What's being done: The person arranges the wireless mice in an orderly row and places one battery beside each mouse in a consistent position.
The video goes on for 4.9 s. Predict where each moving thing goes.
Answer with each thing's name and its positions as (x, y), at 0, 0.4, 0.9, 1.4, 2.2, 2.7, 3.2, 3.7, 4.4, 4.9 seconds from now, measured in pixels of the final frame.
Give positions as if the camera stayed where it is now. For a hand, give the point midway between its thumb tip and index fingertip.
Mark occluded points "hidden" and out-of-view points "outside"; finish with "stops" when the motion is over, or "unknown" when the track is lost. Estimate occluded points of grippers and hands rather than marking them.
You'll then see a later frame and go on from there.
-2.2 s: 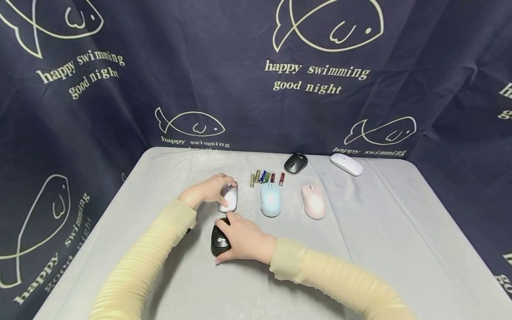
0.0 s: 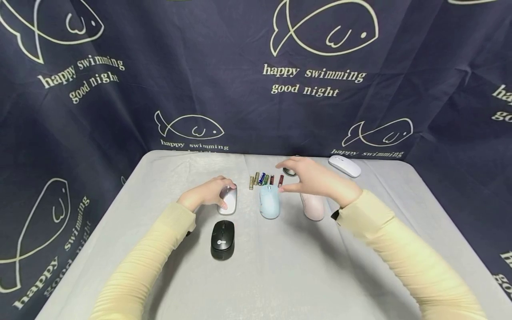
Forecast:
right hand: (283, 180) (298, 170) (313, 159) (325, 157) (343, 162) stops

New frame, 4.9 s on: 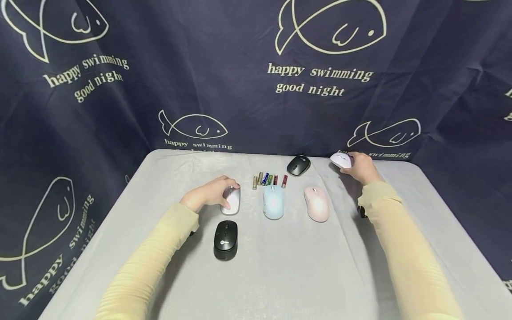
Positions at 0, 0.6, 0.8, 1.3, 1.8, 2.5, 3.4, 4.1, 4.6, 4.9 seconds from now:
flat white wireless mouse: (346, 162) (345, 157) (345, 156) (345, 153) (338, 153) (325, 166) (299, 197) (286, 221) (275, 231) (273, 235)
right hand: (352, 162) (349, 157) (349, 155) (347, 150) (340, 150) (329, 165) (306, 197) (290, 221) (281, 229) (276, 233)

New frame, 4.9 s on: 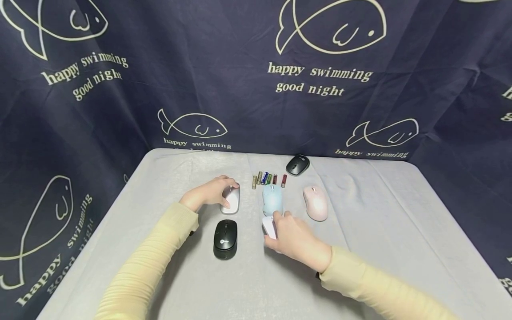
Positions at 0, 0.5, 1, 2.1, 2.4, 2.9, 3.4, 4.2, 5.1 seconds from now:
flat white wireless mouse: (273, 234) (271, 237) (271, 241) stops
right hand: (276, 232) (273, 235) (271, 239) (273, 250) (275, 252) (276, 253) (273, 253) (270, 251) (269, 251)

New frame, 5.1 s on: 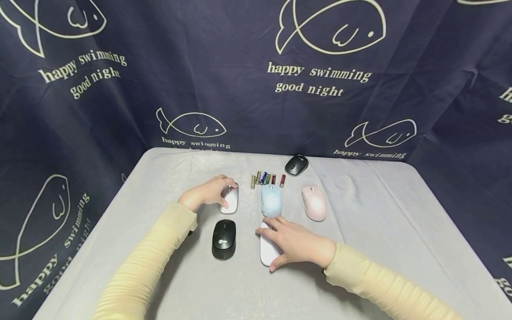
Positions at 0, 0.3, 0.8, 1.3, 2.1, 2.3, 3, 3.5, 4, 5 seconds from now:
right hand: (268, 251) (269, 245) (277, 222) (284, 197) (292, 173) (293, 168) (297, 165) (297, 169) (298, 167) (302, 169)

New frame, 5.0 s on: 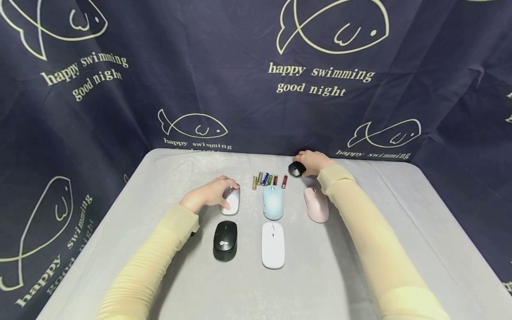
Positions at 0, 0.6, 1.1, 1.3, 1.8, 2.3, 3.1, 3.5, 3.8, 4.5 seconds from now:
black wireless mouse: (299, 167) (306, 163) (312, 159) (314, 157) (320, 159) (320, 161) (329, 178) (330, 193) (329, 206) (325, 231)
right hand: (304, 170) (308, 165) (312, 159) (314, 156) (321, 157) (322, 159) (332, 175) (334, 189) (332, 202) (328, 227)

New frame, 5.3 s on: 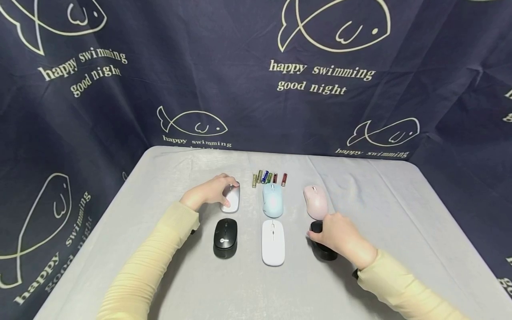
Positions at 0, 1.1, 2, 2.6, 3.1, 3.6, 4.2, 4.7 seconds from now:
right hand: (323, 236) (323, 238) (328, 193) (319, 191) stops

